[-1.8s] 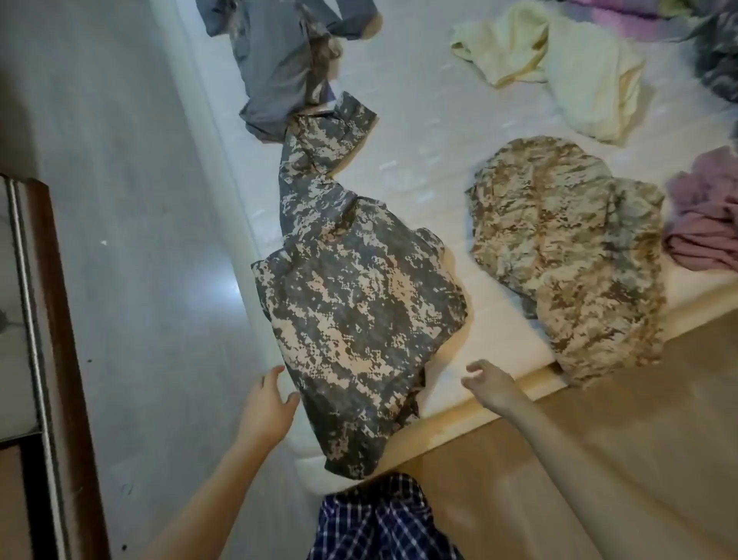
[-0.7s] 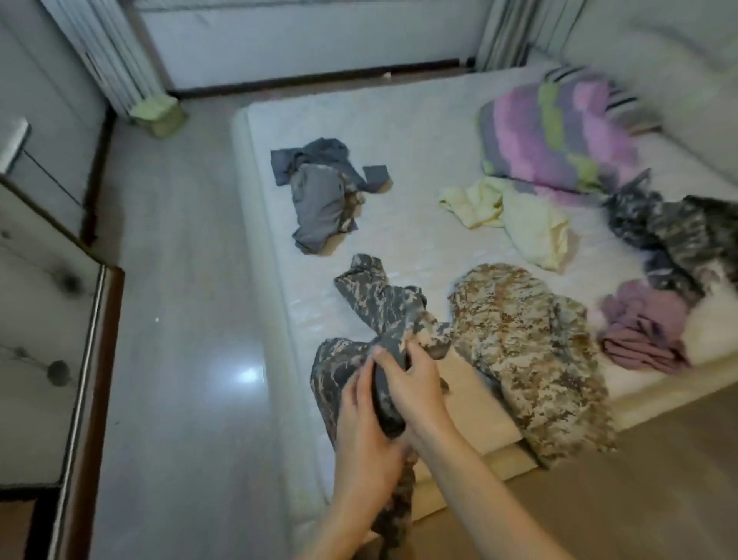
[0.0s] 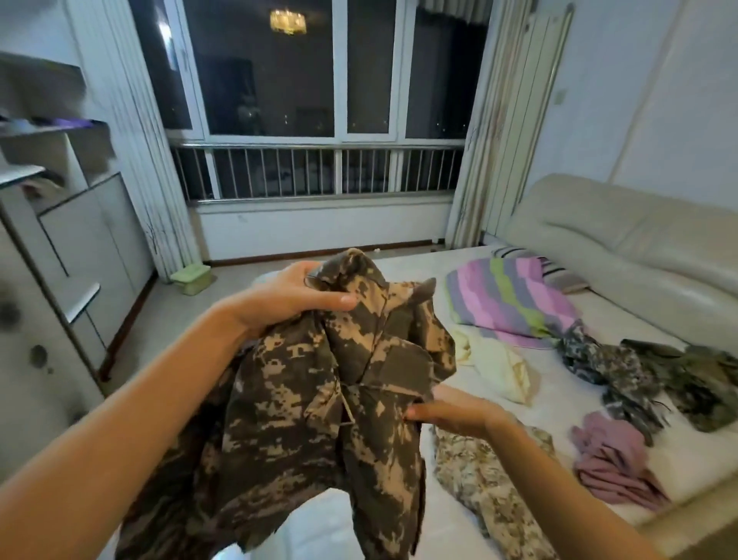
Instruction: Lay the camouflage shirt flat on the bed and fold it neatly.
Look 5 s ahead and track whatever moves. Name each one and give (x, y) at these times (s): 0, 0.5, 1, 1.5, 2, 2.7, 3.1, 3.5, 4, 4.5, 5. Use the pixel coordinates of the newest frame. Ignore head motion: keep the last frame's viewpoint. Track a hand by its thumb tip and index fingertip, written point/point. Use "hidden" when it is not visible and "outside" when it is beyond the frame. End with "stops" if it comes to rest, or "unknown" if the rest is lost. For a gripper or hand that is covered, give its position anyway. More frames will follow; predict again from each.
gray-green digital camouflage shirt: (317, 410) (370, 425) (387, 439) (368, 467) (401, 464) (394, 486) (382, 503) (383, 490) (391, 478) (389, 485) (384, 480)
left hand: (357, 308)/(361, 291) (246, 318)/(249, 328) (264, 324)/(285, 312) (301, 361)/(304, 364) (344, 384)/(342, 375) outside outside (404, 524)/(394, 500) (449, 467)/(441, 446) (429, 464)/(424, 450) (311, 487)/(303, 485)
right hand: (392, 412)/(384, 393) (433, 320)/(447, 320) (514, 400)/(526, 400) (527, 395)/(516, 382) (446, 397)/(455, 383) outside outside (518, 537)/(514, 538) (587, 465)/(579, 465) (572, 434)/(579, 439) (361, 447)/(365, 433)

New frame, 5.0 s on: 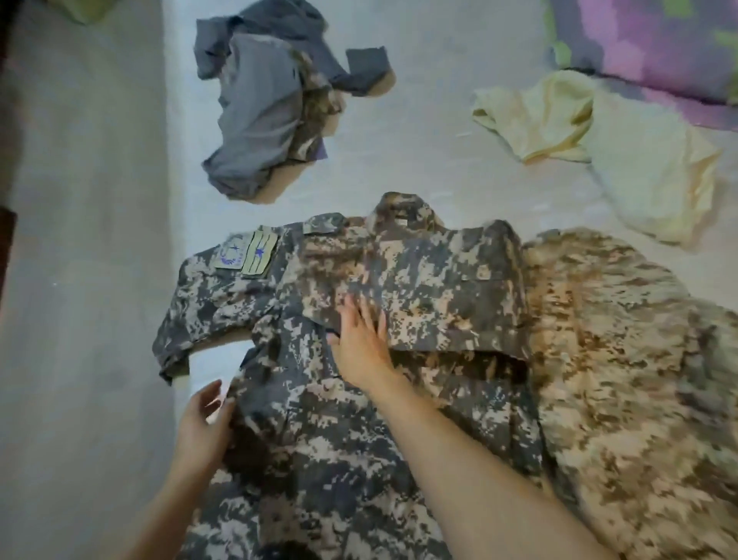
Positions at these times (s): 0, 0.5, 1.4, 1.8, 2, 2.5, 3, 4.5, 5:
gray-green digital camouflage shirt: (375, 404) (359, 397) (369, 385) (367, 389) (371, 377) (367, 381) (346, 353) (386, 376) (368, 414)
left hand: (231, 397)/(222, 384) (259, 342)/(252, 328) (246, 283)/(242, 281) (266, 284)/(259, 285) (261, 263)/(256, 263) (169, 375)/(154, 381) (164, 327)/(170, 322) (305, 305)/(292, 312) (265, 348)/(246, 350)
right hand: (334, 329)/(345, 298) (434, 368)/(443, 304) (445, 325)/(451, 290) (461, 268)/(467, 233) (488, 235)/(492, 232) (307, 316)/(314, 277) (289, 319)/(306, 286) (491, 309)/(513, 319) (479, 310)/(509, 309)

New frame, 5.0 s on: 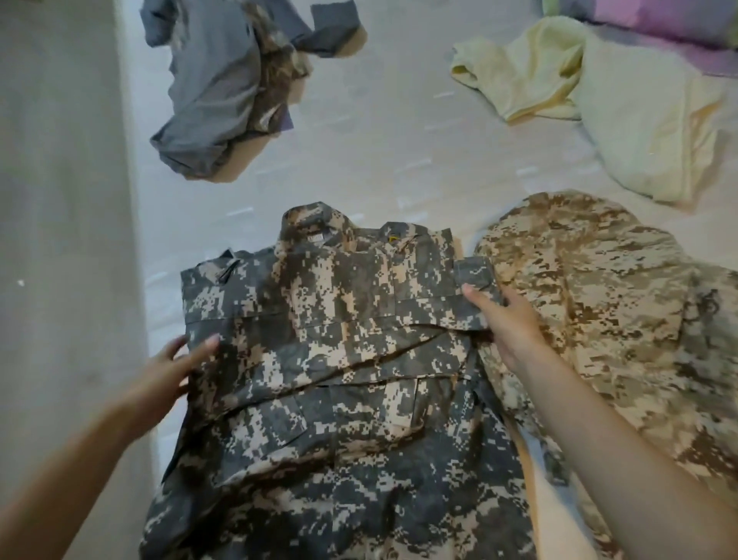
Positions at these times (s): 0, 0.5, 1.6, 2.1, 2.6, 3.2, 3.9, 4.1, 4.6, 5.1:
gray-green digital camouflage shirt: (340, 404) (334, 406) (334, 398) (334, 407) (309, 346) (320, 454) (314, 467) (314, 467) (322, 457) (233, 528)
left hand: (224, 339)/(209, 342) (228, 312)/(195, 282) (249, 342)/(218, 302) (221, 311)/(218, 306) (167, 211)/(156, 199) outside/(180, 520) (297, 410)/(275, 366) (291, 400)/(274, 357) (169, 501)/(176, 497) outside/(61, 552)
right hand: (459, 285)/(493, 282) (443, 317)/(448, 260) (446, 292)/(446, 298) (430, 283)/(455, 259) (429, 177)/(421, 156) (478, 467)/(472, 455) (321, 393)/(340, 343) (340, 391)/(360, 347) (308, 466)/(332, 410) (239, 528)/(268, 453)

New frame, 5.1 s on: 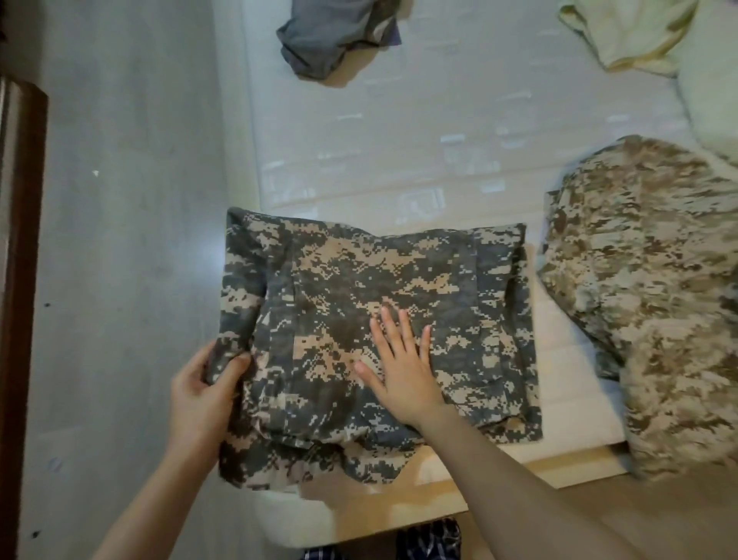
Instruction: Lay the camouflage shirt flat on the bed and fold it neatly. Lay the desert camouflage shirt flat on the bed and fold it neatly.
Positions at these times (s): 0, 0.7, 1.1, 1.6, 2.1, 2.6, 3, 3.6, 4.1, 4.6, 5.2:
gray-green digital camouflage shirt: (375, 344) (427, 339) (418, 346) (434, 342) (429, 343) (387, 368) (402, 356) stops
tan desert camouflage shirt: (652, 300) (652, 300) (652, 300) (652, 300) (652, 300) (652, 300) (652, 300) (646, 298) outside outside (607, 227)
left hand: (246, 354)/(244, 341) (471, 391)/(468, 341) (401, 355)/(375, 310) (421, 344)/(399, 305) (399, 306)/(374, 266) (359, 401)/(326, 352) (528, 317)/(513, 285) (604, 234)/(561, 239) outside outside (610, 333)/(579, 288)
right hand: (356, 362)/(375, 315) (463, 321)/(460, 321) (432, 324)/(440, 316) (465, 308)/(502, 272) (449, 358)/(477, 323) (407, 398)/(439, 355) (726, 283)/(714, 273) outside/(736, 228) outside outside (730, 323)/(728, 313)

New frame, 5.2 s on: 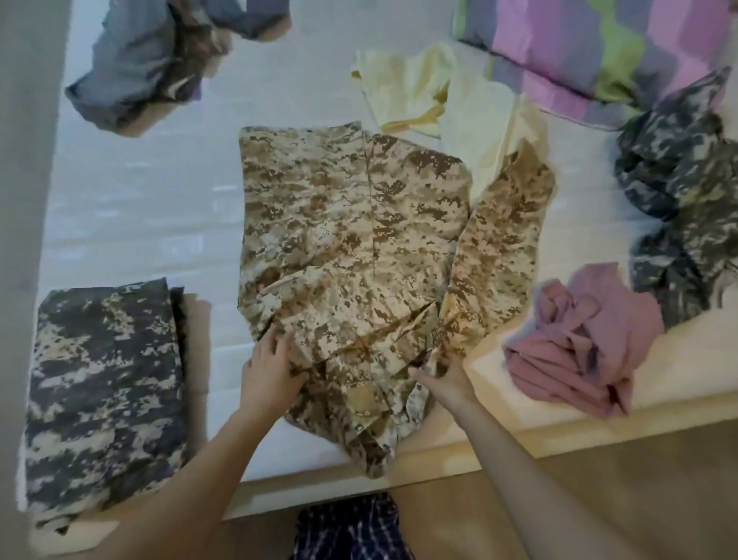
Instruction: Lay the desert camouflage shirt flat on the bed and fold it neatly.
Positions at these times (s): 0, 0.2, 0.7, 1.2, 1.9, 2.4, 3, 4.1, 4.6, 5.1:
tan desert camouflage shirt: (369, 271) (366, 273) (361, 287) (360, 280) (353, 283) (354, 285) (368, 294) (357, 291) (361, 289) (364, 287)
left hand: (303, 373)/(288, 332) (296, 354)/(301, 339) (236, 433)/(229, 415) (243, 391)/(247, 395) (420, 394)/(418, 343) (341, 317)/(350, 309) (171, 436)/(166, 438) (72, 392)/(94, 398) unknown
right hand: (408, 367)/(437, 356) (437, 354)/(440, 357) (440, 391)/(446, 383) (436, 357)/(439, 365) (492, 350)/(515, 356) (564, 323)/(566, 314) (461, 420)/(481, 424) (263, 424)/(249, 383) (273, 428)/(255, 385) (404, 342)/(366, 352)

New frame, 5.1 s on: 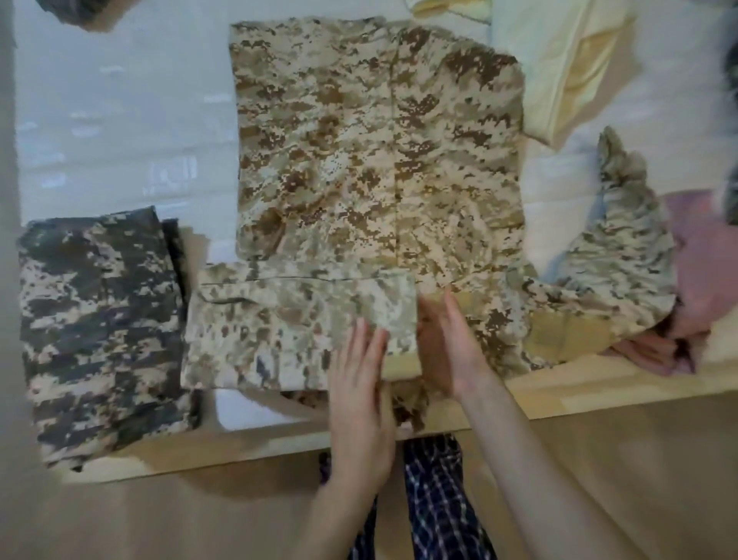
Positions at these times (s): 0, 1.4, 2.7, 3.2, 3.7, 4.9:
tan desert camouflage shirt: (386, 219) (378, 222) (383, 226) (376, 233) (350, 231) (380, 225)
left hand: (378, 372)/(376, 319) (252, 348)/(213, 330) (654, 164)/(649, 170) outside (347, 357)/(333, 325) (247, 332)/(245, 346)
right hand: (436, 283)/(389, 295) (483, 317)/(484, 324) (641, 300)/(637, 276) outside outside (488, 315)/(498, 323)

